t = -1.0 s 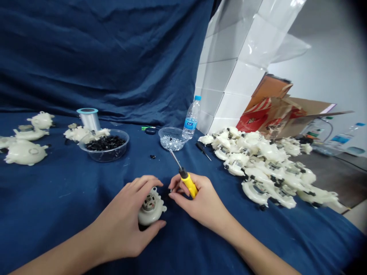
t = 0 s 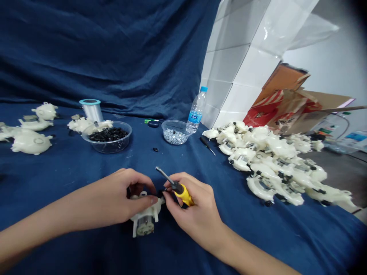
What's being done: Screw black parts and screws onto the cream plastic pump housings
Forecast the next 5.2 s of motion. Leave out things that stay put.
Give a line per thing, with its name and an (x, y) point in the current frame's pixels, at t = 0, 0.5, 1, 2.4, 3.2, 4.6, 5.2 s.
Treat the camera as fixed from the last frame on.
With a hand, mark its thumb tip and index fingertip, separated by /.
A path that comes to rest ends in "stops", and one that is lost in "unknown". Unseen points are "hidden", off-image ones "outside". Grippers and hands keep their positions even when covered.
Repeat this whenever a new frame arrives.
yellow-handled screwdriver: (180, 190) (168, 197) (174, 192) (183, 178) (178, 179) (185, 175) (182, 182)
cream plastic pump housing with motor: (146, 215) (144, 217) (142, 218) (137, 224) (154, 228) (143, 242) (130, 249)
small black plastic part: (159, 195) (154, 187) (154, 195) (146, 193) (146, 199) (135, 207) (136, 209)
small silver screw: hidden hidden hidden (165, 195) (161, 198) (166, 196) (163, 203)
left hand: (159, 194)/(157, 191) (145, 201)/(153, 193) (146, 199)/(150, 188) (151, 191)/(151, 194) (150, 197)/(149, 200) (140, 209)/(145, 216) (138, 210)/(144, 219)
right hand: (170, 193)/(166, 192) (164, 195)/(166, 203) (159, 196)/(160, 197) (162, 198)/(184, 198) (158, 201)/(181, 197) (163, 200)/(189, 196) (157, 209)/(185, 204)

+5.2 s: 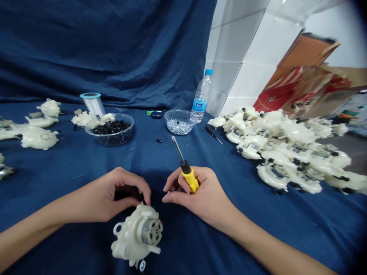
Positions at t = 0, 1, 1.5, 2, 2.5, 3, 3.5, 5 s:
yellow-handled screwdriver: (188, 172) (181, 174) (181, 173) (179, 173) (171, 173) (170, 172) (170, 171) (165, 171)
small black plastic part: (142, 199) (146, 200) (145, 200) (147, 199) (147, 198) (147, 197) (149, 197) hidden
small silver screw: (168, 192) (156, 196) (157, 196) (154, 198) (149, 201) (149, 199) (148, 199) (148, 203)
left hand: (144, 200)/(151, 208) (147, 203)/(150, 201) (146, 205)/(151, 202) (149, 205)/(160, 189) (149, 204)/(162, 188) (150, 202)/(164, 182) (154, 195)/(163, 185) (153, 205)/(158, 204)
right hand: (162, 199)/(191, 194) (157, 198)/(183, 196) (154, 202)/(185, 196) (151, 203)/(182, 196) (146, 207)/(176, 196) (147, 205)/(176, 194) (147, 204)/(176, 193) (144, 212)/(168, 193)

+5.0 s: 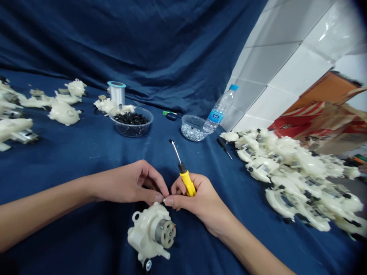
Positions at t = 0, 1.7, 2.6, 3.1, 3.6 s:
yellow-handled screwdriver: (184, 173) (337, 271) (180, 193) (193, 182) (187, 176)
cream plastic pump housing with motor: (151, 233) (152, 238) (156, 223) (150, 223) (147, 226)
small silver screw: (164, 200) hidden hidden (161, 210) (158, 212)
left hand: (168, 203)/(171, 203) (163, 203)/(166, 206) (162, 210)/(163, 210) (159, 209)/(155, 195) (159, 210)/(160, 206)
right hand: (162, 208)/(183, 195) (299, 260)/(296, 239) (169, 218)/(170, 211) (161, 213)/(194, 208) (154, 219)/(184, 204)

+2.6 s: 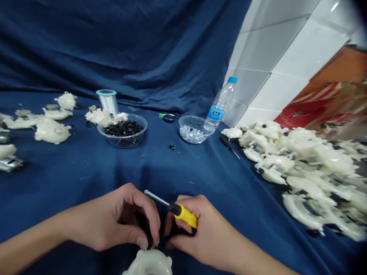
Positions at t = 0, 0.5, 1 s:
yellow-handled screwdriver: (180, 212) (192, 203) (186, 193)
cream plastic pump housing with motor: (149, 266) (141, 267) (139, 270)
left hand: (157, 244)/(158, 244) (153, 243)/(148, 224) (153, 244)/(155, 239)
right hand: (170, 246)/(169, 238) (155, 249)/(196, 239) (150, 254)/(185, 228)

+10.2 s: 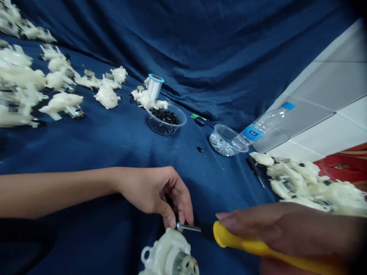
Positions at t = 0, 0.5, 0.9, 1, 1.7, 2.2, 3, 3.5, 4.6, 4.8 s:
yellow-handled screwdriver: hidden hidden hidden (237, 229) (227, 228) (228, 229) (230, 231) (235, 236) (242, 231) (236, 231)
cream plastic pump housing with motor: (171, 257) (177, 259) (188, 249) (190, 248) (210, 247) (210, 241) (207, 239) (196, 236) (202, 238) (201, 240)
small black plastic part: (176, 222) (179, 225) (185, 220) (185, 219) (193, 211) (193, 209) (187, 212) (188, 208) (195, 211) (193, 212)
small silver screw: (179, 227) (182, 228) (192, 217) (192, 216) hidden hidden hidden (194, 214) (201, 218) (200, 219)
left hand: (180, 232)/(192, 229) (181, 234)/(196, 225) (196, 224)/(202, 202) (199, 224)/(202, 199) (196, 237)/(199, 210) (199, 231)/(198, 211) (194, 238)/(199, 218) (191, 231)/(200, 216) (198, 231)/(210, 222) (197, 236)/(208, 226)

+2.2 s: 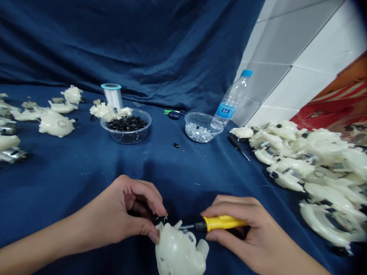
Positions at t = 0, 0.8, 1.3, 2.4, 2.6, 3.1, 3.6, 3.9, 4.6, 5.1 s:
yellow-handled screwdriver: (208, 224) (207, 227) (209, 233) (214, 225) (211, 226) (211, 223) (209, 222) (209, 224) (212, 229) (213, 229)
cream plastic pump housing with motor: (179, 251) (177, 250) (159, 254) (162, 256) (163, 258) (162, 262) (162, 263) (161, 264) (159, 267) (158, 263)
small black plastic part: (159, 219) (153, 225) (150, 223) (155, 224) (155, 226) (156, 228) (154, 227) (153, 229) (155, 235) (156, 233)
small silver screw: hidden hidden (158, 227) (165, 228) (165, 230) (166, 235) (163, 233) (162, 235) (165, 244) (164, 242)
left hand: (166, 244)/(165, 220) (162, 255)/(167, 228) (156, 248)/(163, 228) (162, 247)/(169, 233) (162, 253)/(170, 238) (161, 255)/(169, 236) (163, 251)/(168, 235) (161, 255)/(165, 241) outside/(165, 235) (160, 267)/(166, 237)
right hand: (205, 232)/(201, 225) (204, 230)/(199, 224) (207, 232)/(202, 221) (215, 221)/(210, 216) (211, 229)/(204, 218) (205, 232)/(200, 224) (206, 229)/(210, 221) (206, 231)/(205, 225) (208, 233)/(200, 227) (209, 231)/(197, 221)

